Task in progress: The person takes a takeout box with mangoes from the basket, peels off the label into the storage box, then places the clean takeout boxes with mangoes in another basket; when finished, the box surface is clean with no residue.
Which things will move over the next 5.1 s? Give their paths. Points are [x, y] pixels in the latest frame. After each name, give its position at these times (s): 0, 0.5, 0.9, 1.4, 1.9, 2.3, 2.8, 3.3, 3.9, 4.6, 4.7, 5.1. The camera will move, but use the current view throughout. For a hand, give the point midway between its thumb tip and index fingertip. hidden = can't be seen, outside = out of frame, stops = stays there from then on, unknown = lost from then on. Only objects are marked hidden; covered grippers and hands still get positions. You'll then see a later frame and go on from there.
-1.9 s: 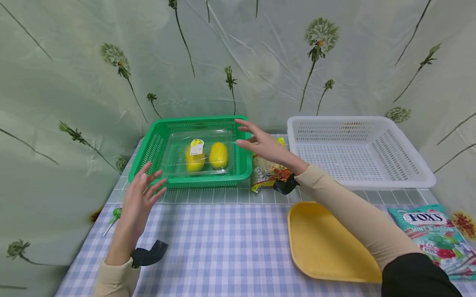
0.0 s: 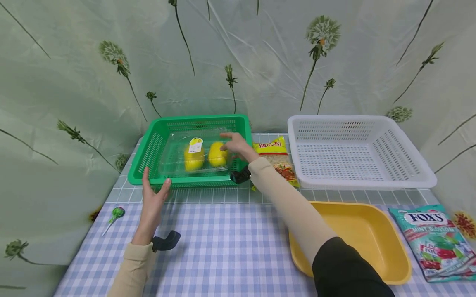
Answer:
clear plastic takeout box with two mangoes: [198, 153] [203, 140] [209, 146] [218, 172] [232, 221] stops
white and yellow mango label: [196, 145] [203, 132] [211, 136] [220, 164] [233, 212] stops
left hand: [152, 173] [153, 173] [153, 174] [154, 173] [155, 173] [155, 173] [154, 173] [185, 199] [203, 208] stops
right hand: [218, 141] [228, 130] [242, 134] [257, 162] [270, 206] [264, 212] [260, 211] [268, 206] [253, 196] [228, 202] stops

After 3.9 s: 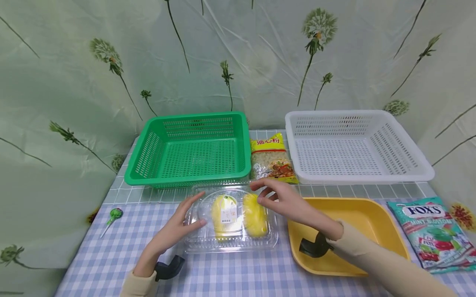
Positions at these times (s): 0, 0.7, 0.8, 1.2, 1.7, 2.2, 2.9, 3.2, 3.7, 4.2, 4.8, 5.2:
white and yellow mango label: [229, 211] [229, 211] [229, 211] [229, 211] [228, 211] [228, 211] [261, 202] [299, 205] [340, 222] [333, 238] [328, 234] [328, 234]
right hand: [251, 195] [227, 201] [225, 201] [225, 204] [222, 202] [225, 204] [258, 193] [297, 197] [339, 213] [331, 230] [334, 222] [349, 194]

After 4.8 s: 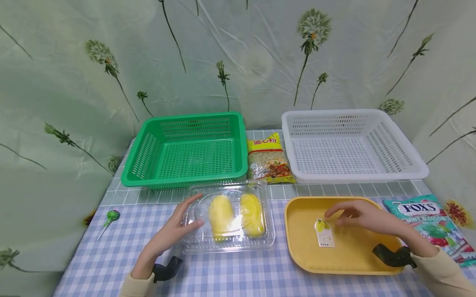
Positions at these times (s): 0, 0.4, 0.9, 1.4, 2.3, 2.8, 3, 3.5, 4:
clear plastic takeout box with two mangoes: [227, 218] [227, 218] [227, 218] [232, 230] [270, 168] [305, 126] [322, 119] [334, 124] [339, 140]
right hand: [330, 221] [345, 192] [356, 178] stops

